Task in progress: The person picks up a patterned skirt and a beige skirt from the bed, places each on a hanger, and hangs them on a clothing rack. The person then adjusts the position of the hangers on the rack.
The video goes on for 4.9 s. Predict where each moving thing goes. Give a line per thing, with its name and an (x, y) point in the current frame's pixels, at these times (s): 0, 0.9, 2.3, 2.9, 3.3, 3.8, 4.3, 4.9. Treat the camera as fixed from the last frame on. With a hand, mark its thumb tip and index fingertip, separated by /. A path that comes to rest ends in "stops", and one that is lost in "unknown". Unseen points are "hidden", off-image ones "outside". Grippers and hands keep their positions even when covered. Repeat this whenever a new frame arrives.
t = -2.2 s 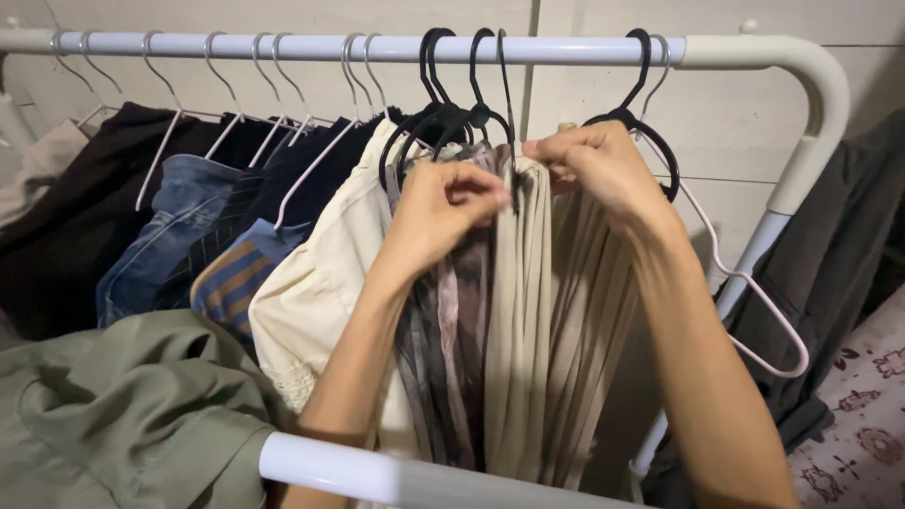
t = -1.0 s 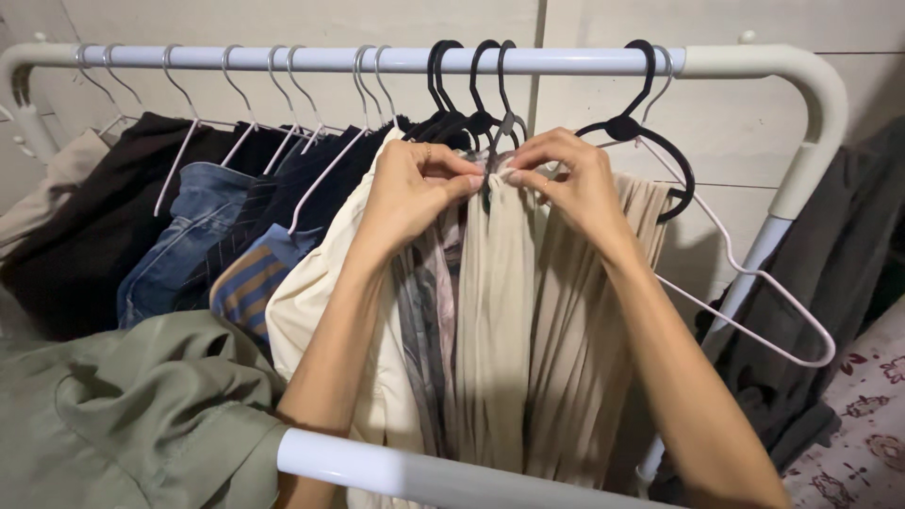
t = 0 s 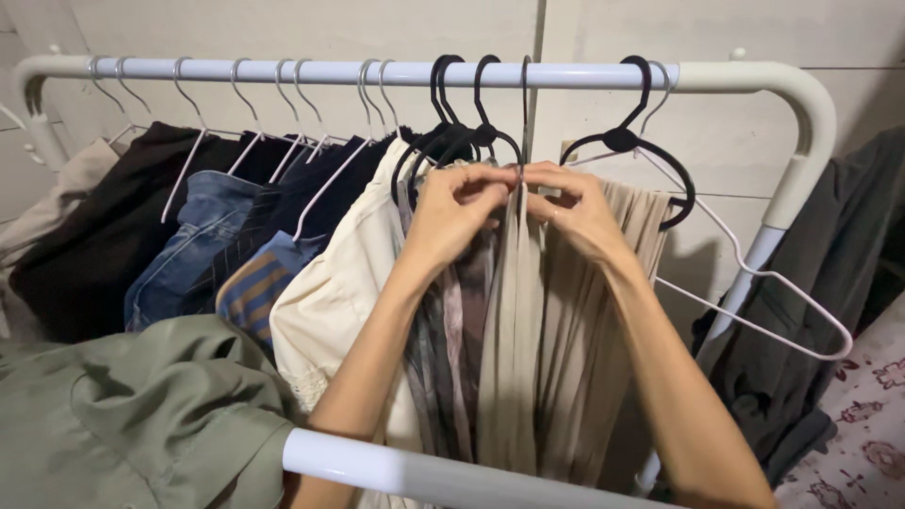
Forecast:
beige pleated skirt on black hanger: (511, 318) (519, 316) (582, 322) (599, 320) stops
pink patterned skirt on black hanger: (462, 332) (462, 332) (462, 332) (493, 327) (490, 320) (488, 324) (491, 313) (486, 321)
left hand: (508, 187)/(517, 173) (507, 187)/(500, 168) (610, 206)/(614, 156) (454, 226)/(429, 193) (474, 224)/(459, 188) (474, 193)/(476, 180) (460, 171)/(451, 146) (490, 178)/(481, 176)
right hand: (529, 201)/(513, 181) (555, 190)/(533, 167) (655, 151)/(618, 159) (467, 216)/(476, 197) (536, 184)/(530, 172) (538, 203)/(542, 187) (547, 170)/(546, 156) (538, 197)/(520, 196)

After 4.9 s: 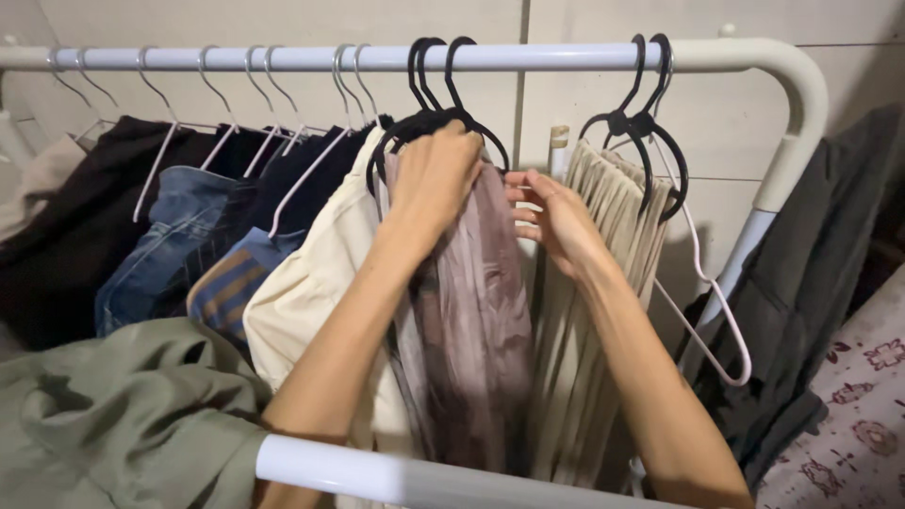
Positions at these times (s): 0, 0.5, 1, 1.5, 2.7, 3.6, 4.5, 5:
pink patterned skirt on black hanger: (474, 311) (471, 312) (476, 305) (497, 308) (522, 301) (503, 324) (504, 303) (502, 312)
dark gray patterned skirt on black hanger: hidden hidden hidden hidden (446, 301) (534, 298) (552, 254) (547, 249)
left hand: (476, 161)/(466, 159) (466, 178)/(471, 166) (499, 166)/(497, 149) (490, 154)/(499, 139) (416, 166)/(434, 158) (544, 193)/(557, 174) (518, 155)/(530, 139) (543, 165)/(532, 132)
right hand: (527, 180)/(508, 179) (500, 180)/(503, 184) (515, 158)/(508, 152) (537, 173)/(551, 142) (563, 129)/(555, 126) (553, 140)/(546, 142) (568, 168)/(550, 151) (550, 171)/(547, 151)

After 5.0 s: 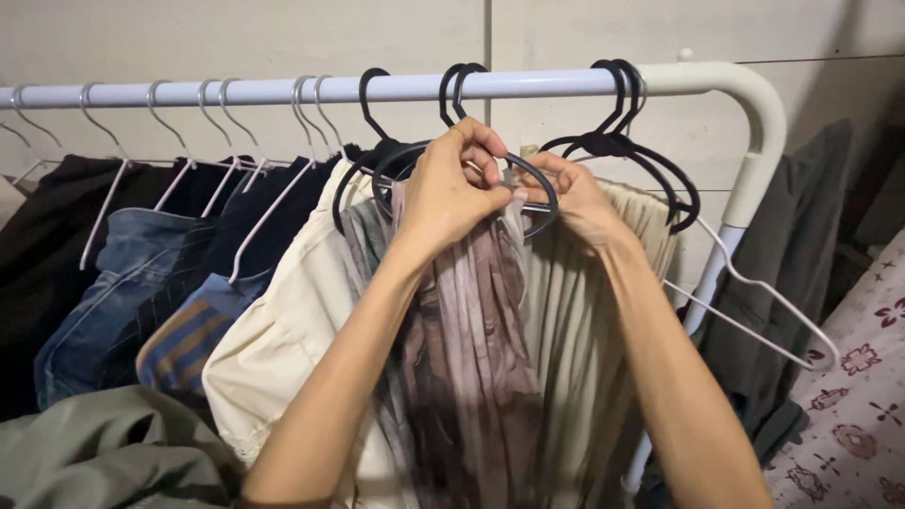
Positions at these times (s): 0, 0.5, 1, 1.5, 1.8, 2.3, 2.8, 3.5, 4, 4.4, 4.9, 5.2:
pink patterned skirt on black hanger: (478, 339) (493, 337) (467, 341) (461, 332) (507, 342) (561, 327) (556, 352) stops
dark gray patterned skirt on black hanger: (519, 276) (564, 321) (530, 330) (482, 343) (443, 353) (456, 321) (459, 338) (452, 346) (460, 343) (454, 342) (445, 343) (454, 339)
left hand: (511, 188)/(498, 155) (529, 201)/(521, 178) (475, 196)/(456, 194) (419, 191)/(390, 129) (483, 197)/(471, 166) (424, 169)/(398, 170) (421, 257)/(405, 215) (435, 212)/(424, 197) (430, 194)/(429, 194) (433, 211)/(430, 199) (429, 198)/(410, 196) (405, 190)/(393, 185)
right hand: (518, 192)/(515, 172) (530, 188)/(542, 181) (536, 186)/(524, 168) (513, 174)/(519, 145) (489, 140)/(489, 114) (614, 148)/(614, 109) (438, 227)/(449, 185) (470, 222)/(475, 200) (493, 191)/(492, 192) (470, 205)/(458, 185) (449, 198)/(443, 194) (492, 182)/(495, 173)

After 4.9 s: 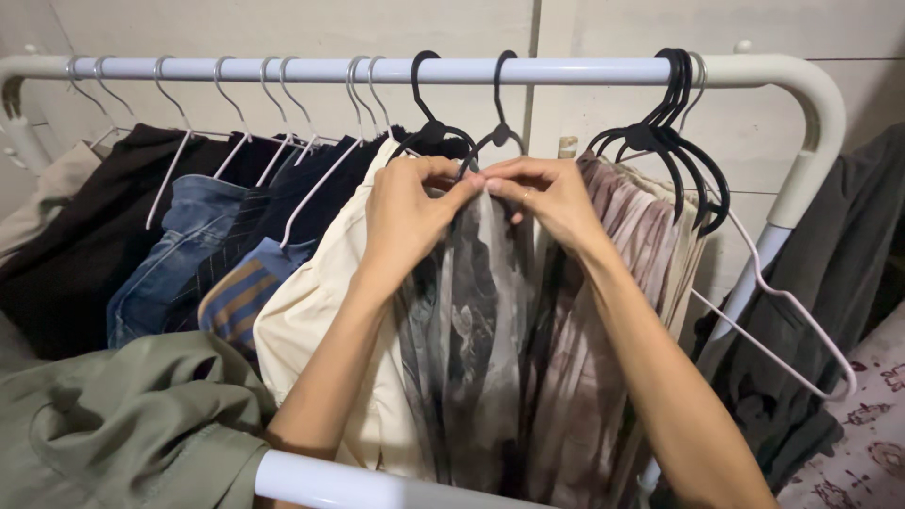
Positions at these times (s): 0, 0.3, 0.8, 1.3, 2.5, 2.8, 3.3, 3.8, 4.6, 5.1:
dark gray patterned skirt on black hanger: (481, 325) (489, 322) (494, 322) (499, 316) (500, 320) (503, 318) (500, 309) (483, 318) (490, 323) (493, 323)
left hand: (477, 181)/(457, 178) (454, 172)/(442, 166) (506, 198)/(512, 175) (520, 177)/(517, 169) (518, 185)/(499, 170) (498, 175)/(504, 172) (497, 170)/(517, 134) (506, 178)/(504, 167) (503, 177)/(519, 158) (538, 154)/(501, 192)
right hand: (495, 183)/(489, 179) (538, 170)/(541, 162) (529, 190)/(534, 182) (552, 183)/(549, 181) (551, 194)/(533, 193) (562, 167)/(566, 152) (547, 145)/(583, 97) (556, 142)/(577, 105) (532, 211)/(530, 210) (566, 185)/(526, 187)

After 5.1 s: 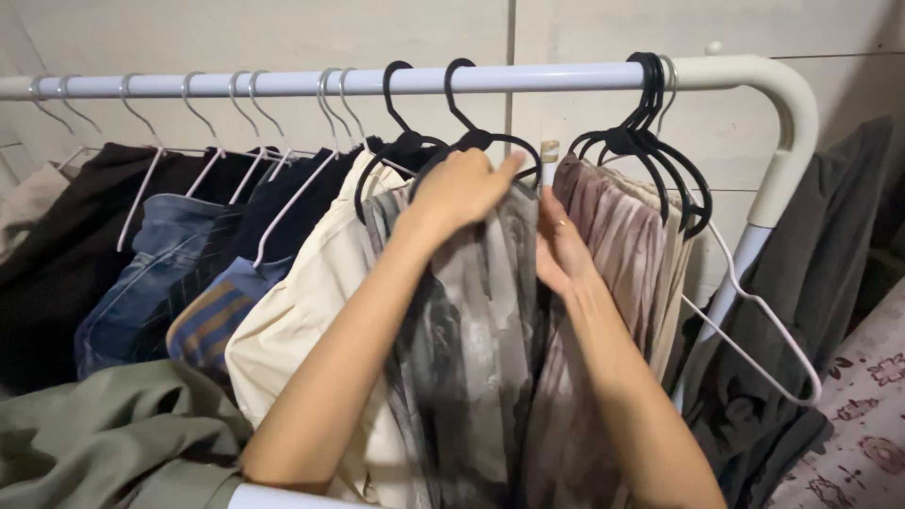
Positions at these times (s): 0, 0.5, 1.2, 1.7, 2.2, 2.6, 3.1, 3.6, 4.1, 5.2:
dark gray patterned skirt on black hanger: (478, 332) (495, 327) (481, 327) (471, 320) (493, 326) (552, 344) (532, 326) stops
gray-green patterned skirt on black hanger: (399, 339) (399, 339) (399, 339) (399, 339) (399, 339) (399, 339) (410, 343) (426, 328) (430, 326) (432, 312)
left hand: (515, 160)/(481, 199) (483, 159)/(409, 109) (465, 161)/(465, 158) (458, 191)/(445, 185) (480, 174)/(480, 139) (576, 172)/(575, 154) (344, 204)/(336, 172) (386, 211)/(383, 201) (374, 170)/(342, 151) (423, 167)/(406, 169)
right hand: (545, 189)/(505, 192) (526, 256)/(498, 259) (498, 185)/(471, 191) (500, 196)/(477, 202) (549, 208)/(566, 177) (611, 238)/(603, 224) (378, 223)/(385, 209) (434, 202)/(430, 212) (461, 207)/(468, 199) (469, 188)/(456, 190)

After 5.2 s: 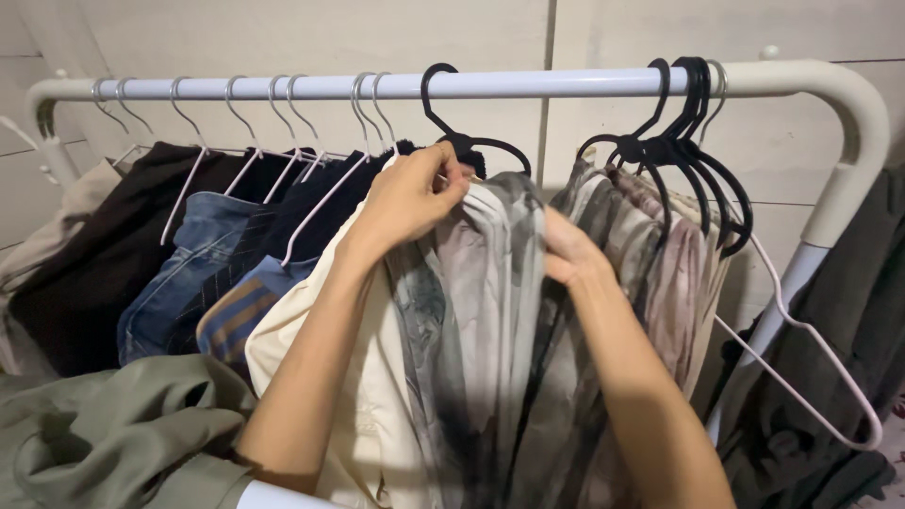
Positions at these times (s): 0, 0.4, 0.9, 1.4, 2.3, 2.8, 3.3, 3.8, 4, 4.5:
left hand: (465, 181)/(449, 182) (489, 189)/(470, 161) (473, 209)/(455, 206) (467, 186)/(465, 170) (446, 178)/(444, 153) (481, 196)/(476, 172) (409, 180)/(399, 162) (414, 178)/(412, 174) (425, 181)/(419, 174) (425, 175)/(425, 168)
right hand: (508, 202)/(494, 203) (549, 163)/(523, 167) (516, 184)/(520, 178) (543, 166)/(524, 167) (502, 171)/(508, 144) (509, 158)/(522, 142) (518, 157)/(563, 135) (513, 175)/(488, 182) (475, 203)/(464, 200) (488, 225)/(480, 219)

